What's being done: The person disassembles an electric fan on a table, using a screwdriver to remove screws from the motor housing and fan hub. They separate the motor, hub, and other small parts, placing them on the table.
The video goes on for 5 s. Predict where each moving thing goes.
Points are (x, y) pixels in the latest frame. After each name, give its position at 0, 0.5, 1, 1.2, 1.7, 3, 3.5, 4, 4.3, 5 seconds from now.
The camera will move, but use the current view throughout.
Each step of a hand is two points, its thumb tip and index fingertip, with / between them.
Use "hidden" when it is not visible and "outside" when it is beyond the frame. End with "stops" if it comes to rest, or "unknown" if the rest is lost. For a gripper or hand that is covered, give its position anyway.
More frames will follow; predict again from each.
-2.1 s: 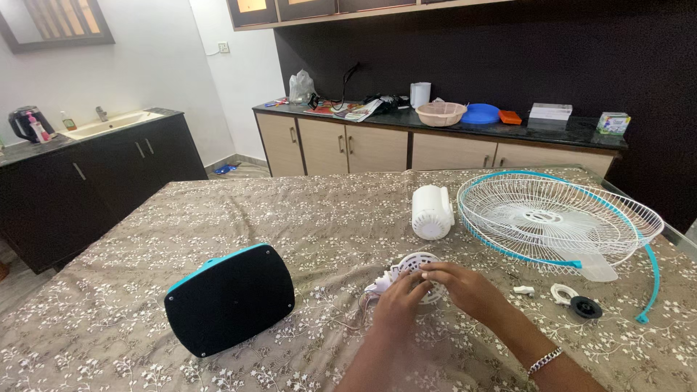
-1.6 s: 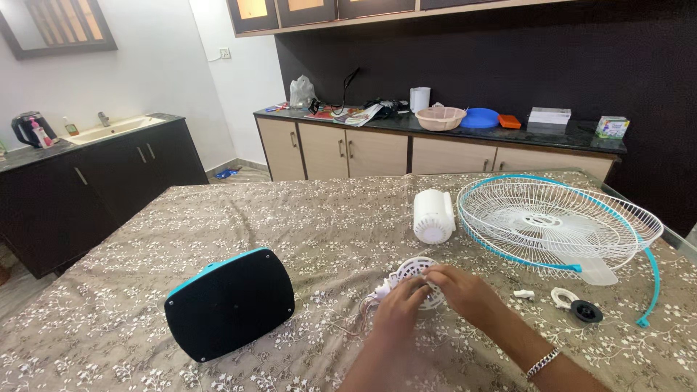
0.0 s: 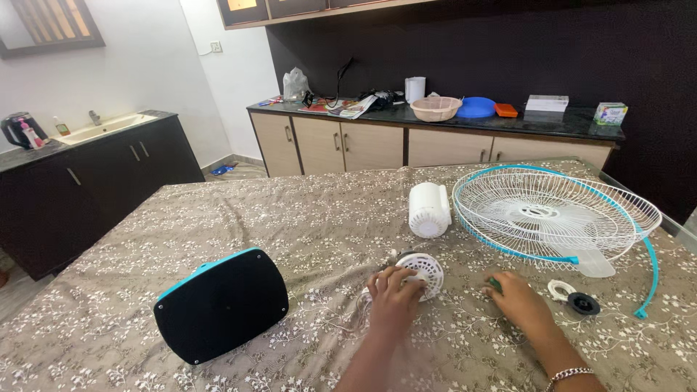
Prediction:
fan motor with round white perforated cover: (419, 277) (418, 275) (419, 276) (418, 277) (419, 270) (404, 261) (409, 267) (407, 263) (404, 262) (400, 261)
green-handled screwdriver: (494, 284) (493, 286) (472, 291) (460, 296) (462, 287) hidden hidden hidden hidden (471, 285)
left hand: (423, 294)/(421, 285) (414, 304)/(411, 275) (403, 302)/(404, 262) (396, 287)/(401, 258) (410, 297)/(397, 254) (401, 292)/(394, 261) (399, 294)/(395, 263) (400, 293)/(396, 263) (398, 291)/(394, 263) (404, 292)/(385, 262)
right hand: (482, 289)/(485, 286) (493, 291)/(493, 282) (457, 293)/(462, 288) (450, 298)/(452, 292) (454, 288)/(453, 284) (498, 295)/(487, 286) (491, 294)/(485, 289) (473, 296)/(477, 295) (472, 300)/(473, 294) (466, 288)/(461, 283)

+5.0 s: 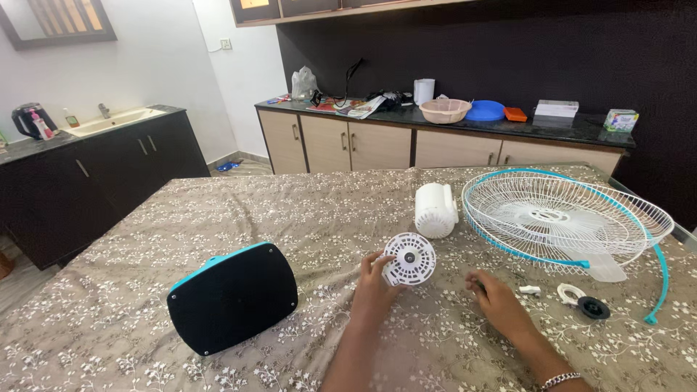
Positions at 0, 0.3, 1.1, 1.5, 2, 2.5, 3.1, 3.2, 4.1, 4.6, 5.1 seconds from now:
green-handled screwdriver: (478, 285) (465, 294) (444, 286) (444, 288) (468, 280) (462, 284) (444, 277) (444, 278) (439, 274) (437, 276) (473, 270)
right hand: (473, 288)/(468, 283) (453, 298)/(452, 296) (433, 287)/(433, 278) (435, 289)/(436, 280) (452, 281)/(453, 277) (446, 283)/(440, 280) (428, 279)/(428, 283) (428, 279)/(427, 280) (425, 276)/(430, 276) (426, 281)/(430, 273) (469, 261)/(459, 261)

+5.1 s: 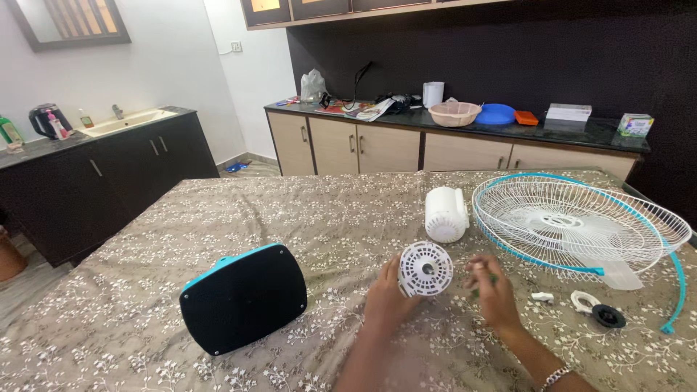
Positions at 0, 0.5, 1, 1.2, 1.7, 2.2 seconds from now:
green-handled screwdriver: (484, 277) (468, 284) (467, 294) stops
right hand: (480, 267)/(470, 267) (465, 292)/(460, 285) (460, 295)/(469, 288) stops

